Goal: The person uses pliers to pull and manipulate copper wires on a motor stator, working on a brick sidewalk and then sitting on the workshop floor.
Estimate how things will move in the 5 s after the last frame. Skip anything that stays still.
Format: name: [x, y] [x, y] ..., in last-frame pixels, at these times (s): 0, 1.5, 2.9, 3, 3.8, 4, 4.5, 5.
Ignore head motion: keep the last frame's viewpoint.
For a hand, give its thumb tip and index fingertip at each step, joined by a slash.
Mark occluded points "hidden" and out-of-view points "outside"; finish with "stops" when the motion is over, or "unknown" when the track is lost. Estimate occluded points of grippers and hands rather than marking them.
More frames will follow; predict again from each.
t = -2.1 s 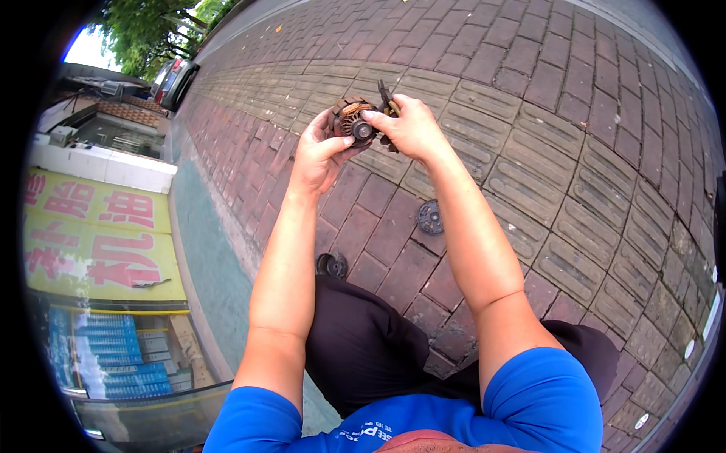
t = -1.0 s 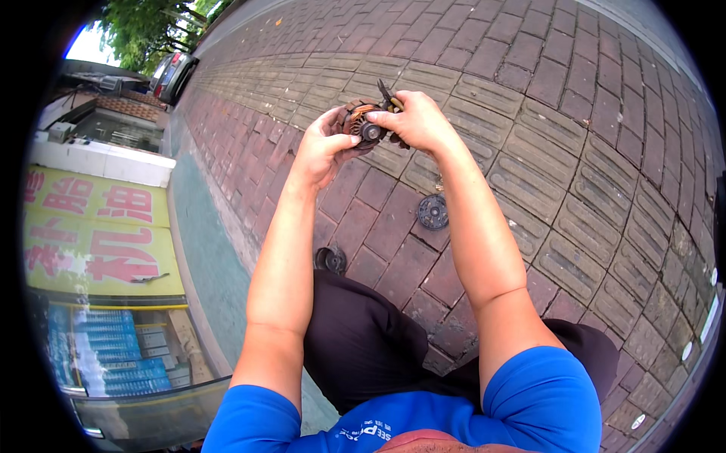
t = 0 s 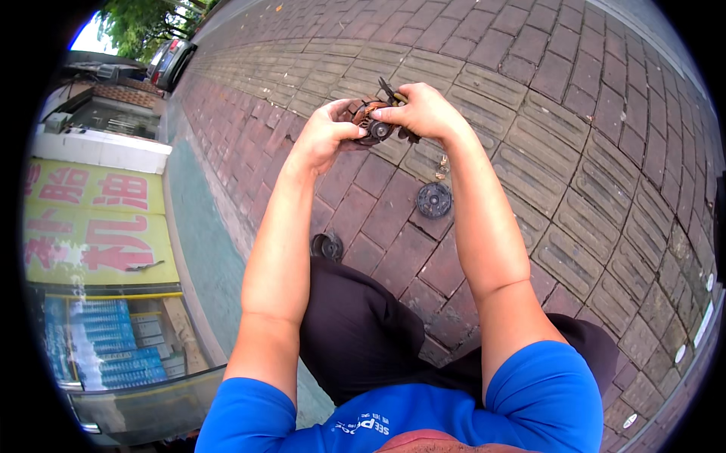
copper-wound motor stator: [370, 121] [368, 133] [361, 95] stops
yellow-handled pliers: [391, 97] [386, 109] [408, 76] [407, 75] [403, 76] [400, 77] stops
left hand: [360, 130]/[361, 105] [362, 138]/[365, 119] [351, 115]/[350, 87] [351, 115]/[351, 87] [346, 110]/[350, 72] [344, 112]/[347, 74] [344, 115]/[340, 70] [336, 105]/[338, 71]
right hand: [375, 115]/[393, 112] [370, 135]/[391, 126] [386, 92]/[389, 74] [386, 93]/[389, 74] [384, 107]/[381, 73] [384, 111]/[379, 77] stops

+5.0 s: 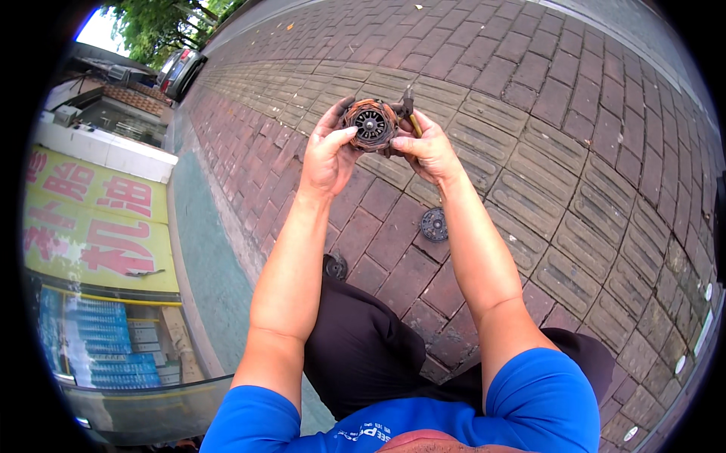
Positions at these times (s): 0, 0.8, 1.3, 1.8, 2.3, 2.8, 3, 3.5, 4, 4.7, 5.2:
copper-wound motor stator: [370, 123] [370, 124] [368, 124] [366, 123] [367, 125] [366, 125] [363, 126] [367, 138] [380, 146] [280, 167] [235, 181]
yellow-handled pliers: [407, 109] [407, 110] [403, 114] [401, 114] [402, 116] [401, 115] [398, 115] [393, 131] [411, 154] [311, 167] [263, 178]
round black end cover: [434, 224] [434, 224] [434, 224] [434, 224] [434, 224] [434, 224] [434, 224] [434, 224] [434, 224] [433, 226] [387, 236]
left hand: [351, 131]/[353, 98] [352, 128]/[354, 99] [351, 126]/[353, 102] [351, 124]/[357, 106] [351, 127]/[351, 106] [333, 118]/[356, 106] [322, 116]/[357, 108] [351, 113]/[370, 117] [359, 113]/[385, 117] [217, 128]/[244, 116] [211, 180]/[223, 170]
right hand: [393, 141]/[389, 107] [392, 140]/[387, 110] [391, 137]/[385, 113] [389, 132]/[384, 117] [391, 138]/[385, 114] [389, 134]/[384, 115] [386, 131]/[382, 118] [382, 128]/[381, 133] [401, 118]/[395, 133] [438, 222]/[454, 204] [391, 231]/[401, 223]

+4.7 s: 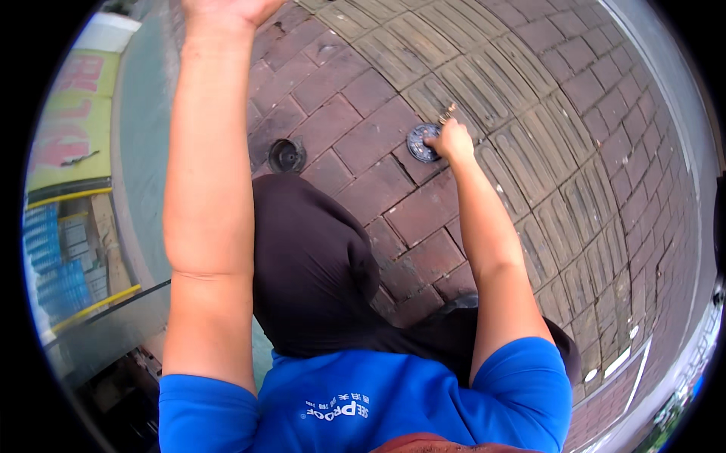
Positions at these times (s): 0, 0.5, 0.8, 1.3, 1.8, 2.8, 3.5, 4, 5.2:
copper-wound motor stator: [279, 12] [204, 26] [186, 60] [260, 193] [276, 194] [291, 221] [289, 220] [290, 217] [292, 208]
yellow-handled pliers: [322, 24] [243, 27] [222, 55] [259, 211] [277, 211] hidden hidden hidden [306, 222]
round black end cover: [425, 143] [369, 135] [317, 152] [395, 173] [424, 175] [424, 175] [424, 175] [424, 175] [417, 186]
black cup-shaped motor housing: [287, 155] [287, 155] [287, 155] [287, 155] [284, 159] [298, 184] [296, 183] [297, 180] [290, 167]
left hand: outside [171, 24]/[193, 11] [167, 50]/[189, 41] [266, 160]/[267, 184] [281, 167]/[283, 180] [293, 191]/[295, 201] [293, 191]/[295, 199] [293, 188]/[297, 197] [289, 177]/[296, 188]
right hand: [427, 139]/[451, 127] [373, 131]/[384, 125] [320, 146]/[332, 134] [390, 165]/[398, 154] [444, 155]/[452, 154] [442, 128]/[449, 115] [463, 117]/[454, 109] [457, 110]/[449, 105] [424, 178]/[436, 171]

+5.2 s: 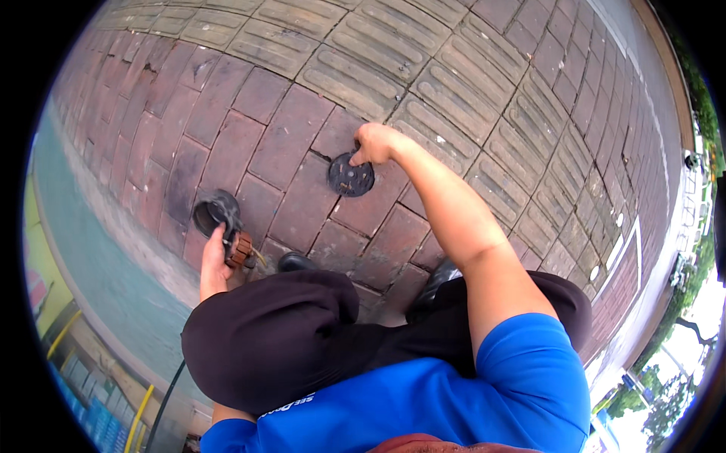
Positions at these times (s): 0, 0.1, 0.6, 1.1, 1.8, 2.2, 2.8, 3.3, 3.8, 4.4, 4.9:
copper-wound motor stator: [239, 250] [226, 231] [211, 306] [359, 356] hidden hidden outside outside outside hidden hidden
yellow-handled pliers: [259, 257] [249, 239] [280, 299] hidden hidden hidden hidden hidden hidden hidden hidden
round black end cover: [352, 174] [357, 160] [344, 137] [532, 258] [666, 45] [348, 97] [229, 425] outside outside outside outside
black cup-shaped motor housing: [217, 214] [197, 192] [143, 218] [301, 315] outside outside outside outside outside outside outside
left hand: [221, 222]/[234, 228] [201, 208]/[217, 212] [151, 260]/[203, 238] [311, 319]/[340, 322] outside outside outside outside outside outside outside
right hand: [355, 162]/[366, 148] [358, 151]/[368, 137] [364, 130]/[375, 127] [547, 260]/[561, 264] unknown

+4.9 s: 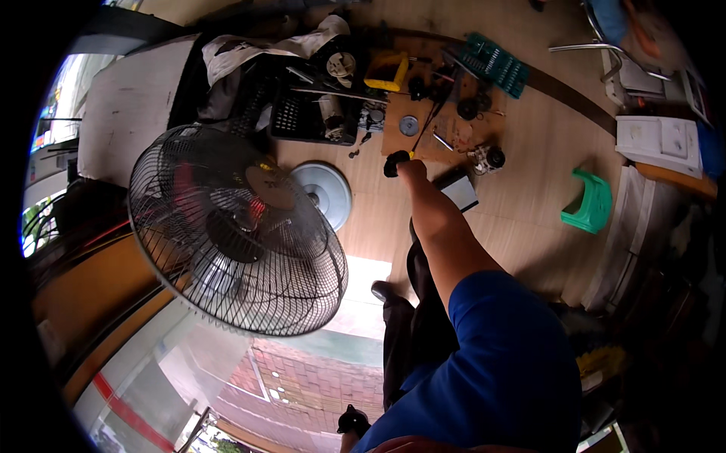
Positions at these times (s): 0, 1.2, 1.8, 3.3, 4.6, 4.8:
copper-wound motor stator: hidden [338, 345] [408, 322] [568, 110] [567, 31] [554, 9]
round black end cover: [396, 164] [372, 149] stops
black cup-shaped motor housing: [353, 422] [331, 320] [409, 296] [551, 84] [556, 45] [548, 25]
small brass-colored metal piece: hidden [539, 327] [580, 303] [639, 76] outside outside
left hand: [347, 396]/[352, 411] [336, 324]/[334, 339] [426, 300]/[420, 308] [558, 86]/[552, 100] [559, 42]/[554, 38] [548, 20]/[543, 13]
right hand: [398, 167]/[407, 170] [541, 311]/[541, 318] [586, 287]/[584, 295] [633, 68]/[632, 67] outside outside

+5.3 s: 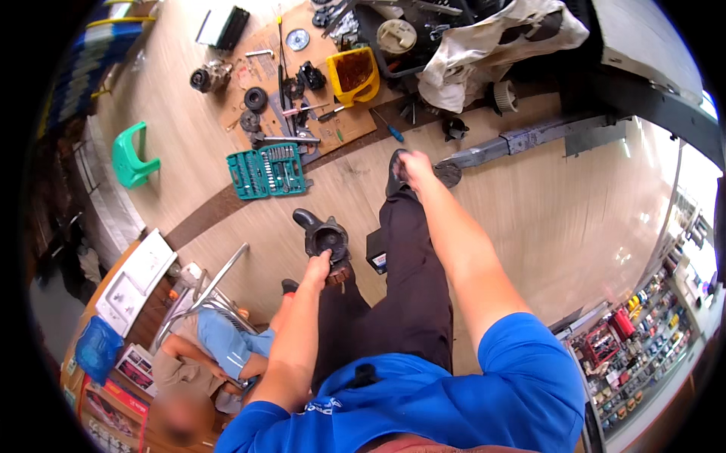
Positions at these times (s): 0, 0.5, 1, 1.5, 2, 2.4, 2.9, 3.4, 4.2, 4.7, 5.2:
copper-wound motor stator: [338, 273] [344, 246] [317, 240] [310, 220] [288, 217] [294, 214] [319, 214] [321, 222] [337, 219] [331, 227] [328, 229]
black cup-shaped motor housing: [327, 240] [334, 224] [297, 221] [290, 201] [261, 203] [269, 197] [306, 192] [311, 200] [331, 191] [445, 111] [447, 103]
black plastic casing with gray connector: [455, 129] [455, 129] [455, 129] [455, 129] [455, 129] [455, 129] [450, 129] [444, 113] [440, 115] hidden hidden
left hand: [327, 246]/[336, 255] [333, 230]/[342, 241] [300, 226]/[309, 226] [293, 203]/[302, 205] [265, 205]/[276, 201] [274, 203]/[285, 198] [308, 196]/[315, 199] [312, 203]/[317, 205] [331, 198]/[328, 211] [327, 211]/[329, 217] [322, 215]/[326, 218]
right hand: [399, 154]/[399, 155] [364, 185]/[372, 179] [374, 342]/[373, 330] [390, 140]/[394, 144] [431, 110]/[435, 108] [466, 115]/[467, 114] [453, 137]/[458, 133] [447, 108]/[452, 109] [339, 197]/[343, 188] [446, 117]/[446, 118] [454, 100]/[460, 103]

